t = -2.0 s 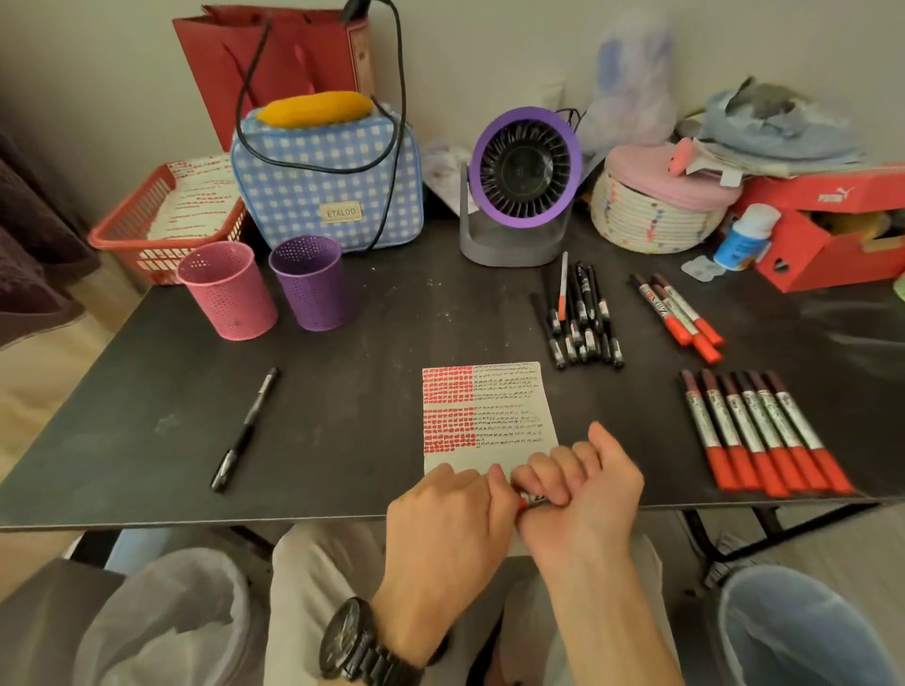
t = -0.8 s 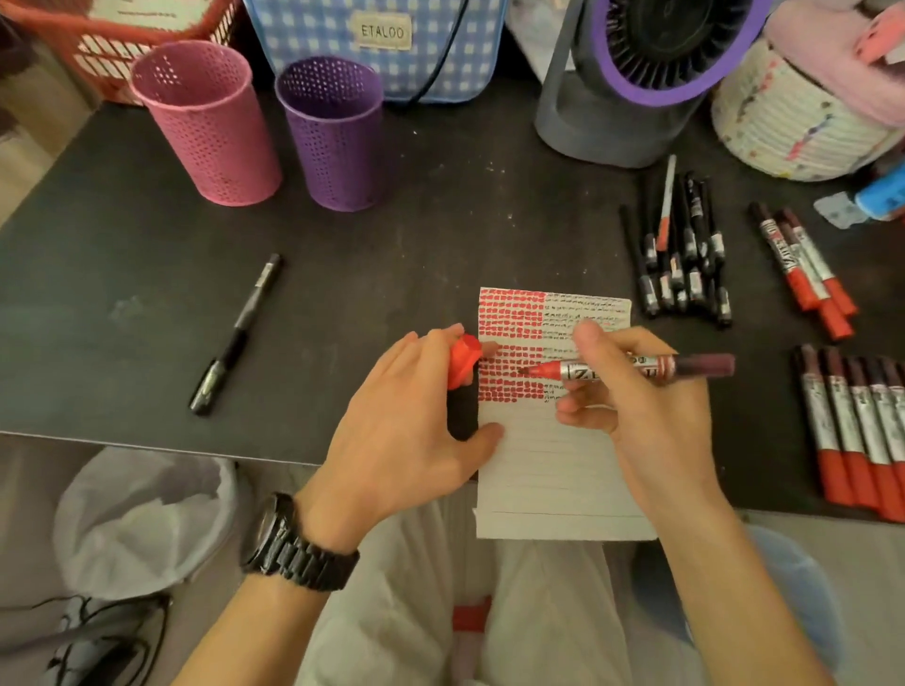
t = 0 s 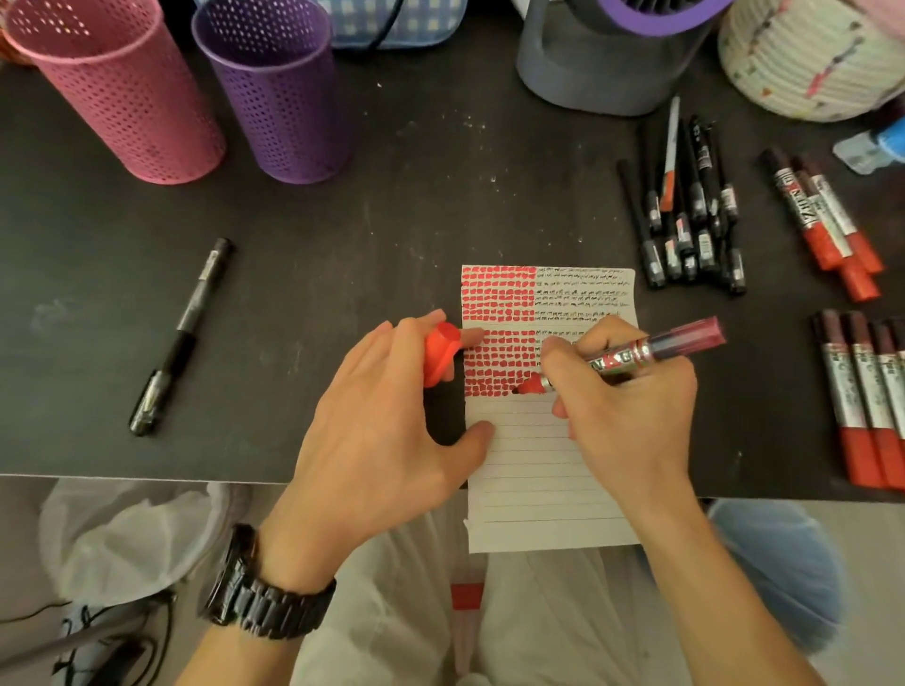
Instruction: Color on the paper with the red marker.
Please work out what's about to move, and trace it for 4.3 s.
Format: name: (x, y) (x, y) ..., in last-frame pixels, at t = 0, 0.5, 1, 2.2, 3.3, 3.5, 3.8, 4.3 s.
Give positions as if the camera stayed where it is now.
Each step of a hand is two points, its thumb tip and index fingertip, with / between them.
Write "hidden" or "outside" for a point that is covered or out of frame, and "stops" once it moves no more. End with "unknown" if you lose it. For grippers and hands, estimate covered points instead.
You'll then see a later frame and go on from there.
red marker with silver barrel: (622, 358) (617, 359) (620, 357) outside outside (894, 574) (789, 547) (710, 524)
red marker cap: (440, 354) (440, 354) (441, 354) (635, 430) (733, 492) (710, 492) (668, 492) (645, 460)
left hand: (502, 427)/(457, 361) (497, 429)/(454, 360) (496, 427)/(449, 365) (682, 462)/(646, 407) (756, 519)/(802, 492) (736, 517)/(774, 495) (689, 514)/(732, 488) (673, 330)/(740, 315)
right hand: (555, 339)/(561, 379) (548, 340)/(552, 376) (551, 340)/(555, 379) outside/(890, 486) outside/(828, 493) outside/(820, 496) (795, 558)/(742, 505) (751, 562)/(686, 511)

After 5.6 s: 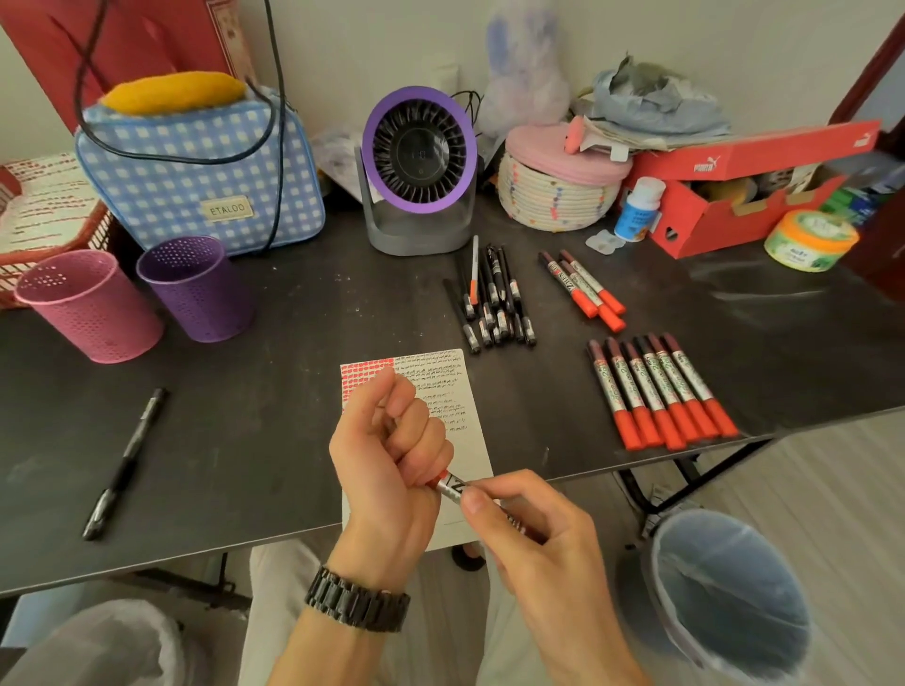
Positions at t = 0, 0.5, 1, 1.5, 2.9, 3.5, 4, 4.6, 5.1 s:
red marker with silver barrel: (474, 499) (554, 459) (706, 376) (708, 371) (706, 376) (706, 364) stops
red marker cap: (437, 475) (491, 445) (679, 433) (743, 417) (744, 418) hidden hidden hidden hidden
red marker with silver barrel: (563, 279) (563, 279) (563, 279) (563, 279) (563, 279) (563, 279) (557, 277) (559, 266) (488, 384)
red marker cap: (584, 304) (584, 304) (584, 304) (584, 304) (584, 304) hidden hidden (567, 307) (493, 458)
left hand: (402, 370)/(393, 422) (481, 411)/(501, 435) (627, 408)/(623, 391) (604, 391)/(588, 348) (580, 381)/(581, 341) (332, 412)/(344, 380) (334, 409)/(340, 376) stops
right hand: (468, 492)/(460, 492) (562, 452)/(569, 421) (705, 373)/(711, 354) (708, 366)/(713, 362) (710, 353)/(710, 347) (570, 295)/(580, 290) (560, 295)/(585, 285) (556, 278)/(565, 300) (483, 427)/(462, 434)

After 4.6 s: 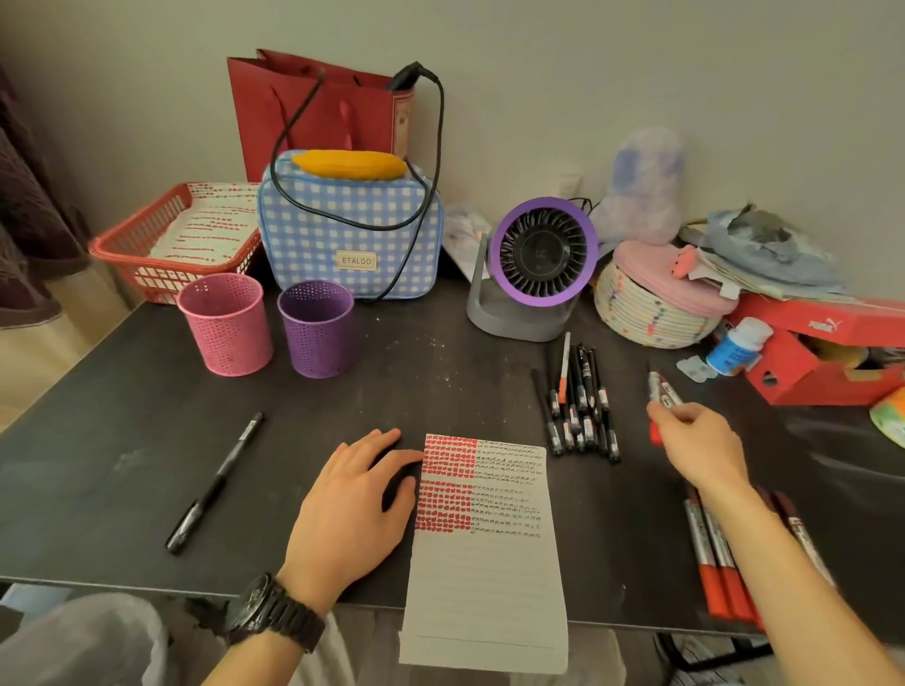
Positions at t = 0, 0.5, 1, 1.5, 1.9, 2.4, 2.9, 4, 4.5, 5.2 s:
red marker with silver barrel: (655, 389) (587, 507) (593, 595) (564, 623) (508, 605) (547, 482) (541, 487) (525, 503) stops
red marker cap: (656, 431) (580, 591) (514, 649) (491, 642) (472, 636) (355, 525) (400, 500) stops
left hand: (416, 478)/(424, 443) (414, 474)/(423, 444) (396, 545)/(412, 524) (488, 573)/(461, 653) (452, 586)/(470, 677) (344, 475)/(347, 565) (441, 554)/(423, 490) (424, 525)/(406, 504) stops
right hand: (651, 401)/(655, 424) (579, 555)/(550, 552) (528, 632)/(526, 612) (577, 579)/(562, 605) (551, 484)/(582, 570) (599, 414)/(571, 449) (515, 460)/(515, 475) (479, 487)/(491, 517) stops

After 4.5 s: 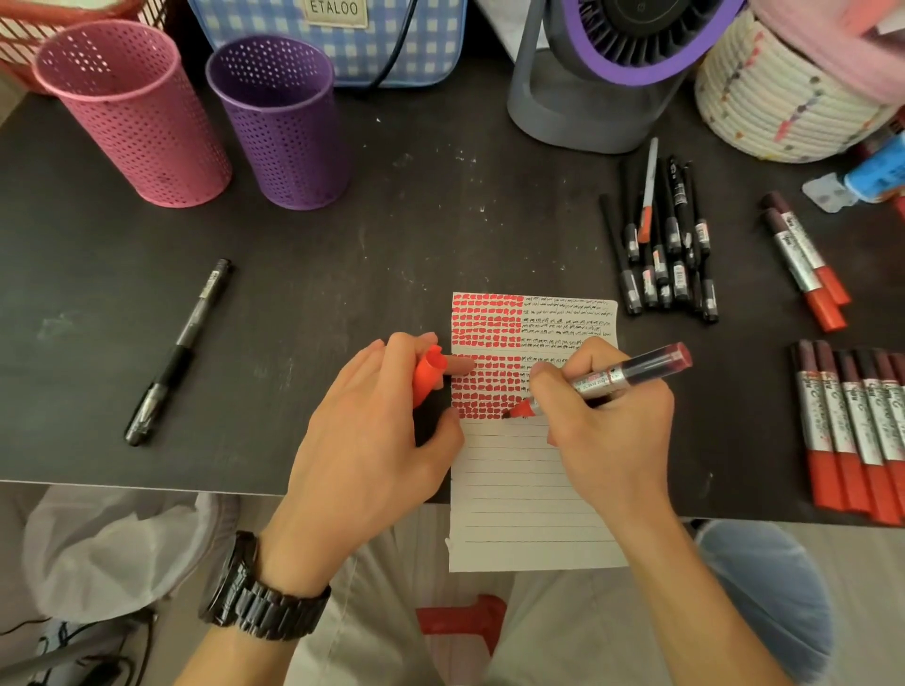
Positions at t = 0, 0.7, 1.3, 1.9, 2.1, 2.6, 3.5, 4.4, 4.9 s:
red marker with silver barrel: (601, 382) (607, 384) (888, 448) hidden hidden hidden (858, 565) outside outside
red marker cap: (427, 373) (427, 375) (422, 393) (689, 447) (709, 459) (634, 435) (598, 371) (798, 334) outside
left hand: (460, 411)/(441, 379) (458, 413)/(439, 382) (445, 377)/(443, 382) (665, 457)/(639, 392) (685, 466)/(690, 409) (632, 445)/(660, 387) (589, 347)/(591, 294) (766, 308)/(797, 256) (857, 161)/(779, 257)
right hand: (540, 362)/(559, 405) (539, 368)/(553, 407) (690, 324)/(625, 318) outside/(884, 465) outside/(856, 461) outside/(758, 444) (633, 454)/(668, 439) (805, 433)/(708, 407) (830, 463)/(761, 410)

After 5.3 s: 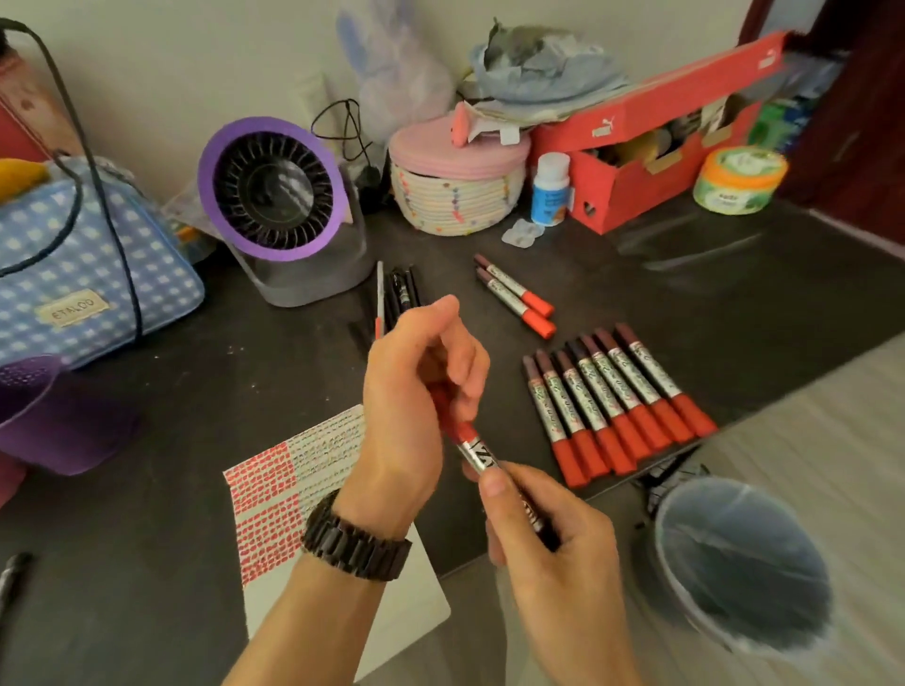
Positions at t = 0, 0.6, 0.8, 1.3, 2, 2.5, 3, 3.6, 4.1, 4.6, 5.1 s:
red marker with silver barrel: (495, 474) (708, 349) (686, 347) (668, 359) (676, 349) (682, 341) stops
red marker cap: (451, 417) (687, 424) (717, 405) (715, 411) hidden hidden (669, 447) stops
red marker with silver barrel: (506, 296) (506, 296) (506, 296) (506, 296) (506, 296) (507, 291) (385, 379) (384, 562) (356, 574) (370, 434) (346, 482)
red marker cap: (539, 324) (539, 324) (539, 324) (539, 324) (539, 324) (479, 370) (375, 452) (288, 586) (221, 570) (164, 556) (210, 540)
left hand: (459, 314)/(461, 387) (623, 406)/(619, 358) (542, 407)/(517, 347) (525, 405)/(504, 360) (235, 506)/(225, 456) (221, 544)/(235, 474) (186, 524)/(208, 478) (291, 591)/(317, 563) (245, 620)/outside (160, 541)/(214, 550) (242, 547)/(220, 553)
right hand: (482, 470)/(460, 473) (717, 333)/(704, 325) (686, 342)/(694, 335) (668, 353)/(672, 350) (548, 314)/(547, 313) (525, 307)/(540, 294) (386, 428)/(351, 420) (341, 560)/(331, 561) (355, 466)/(403, 534) (397, 373)/(328, 436) (285, 482)/(310, 513)

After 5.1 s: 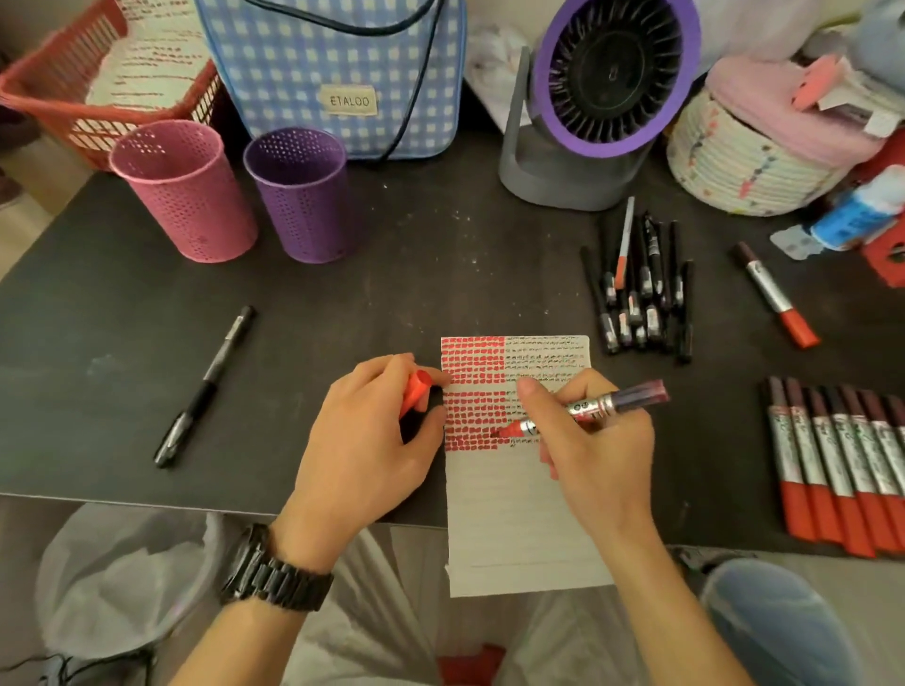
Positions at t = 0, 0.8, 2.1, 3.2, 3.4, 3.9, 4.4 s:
red marker with silver barrel: (584, 410) (584, 415) (587, 412) (610, 410) (642, 388) (700, 451) (730, 527)
red marker cap: (416, 390) (416, 388) (417, 384) (417, 385) (416, 386) (415, 395) (515, 468)
left hand: (448, 413)/(431, 408) (460, 417)/(433, 398) (460, 413)/(421, 409) (460, 416)/(424, 409) (458, 412)/(427, 407) (442, 395)/(441, 423) (544, 493)/(563, 459)
right hand: (527, 379)/(548, 422) (537, 397)/(549, 434) (538, 399)/(549, 435) (562, 388)/(575, 424) (599, 342)/(619, 391) (698, 430)/(656, 427) (735, 476)/(698, 504)

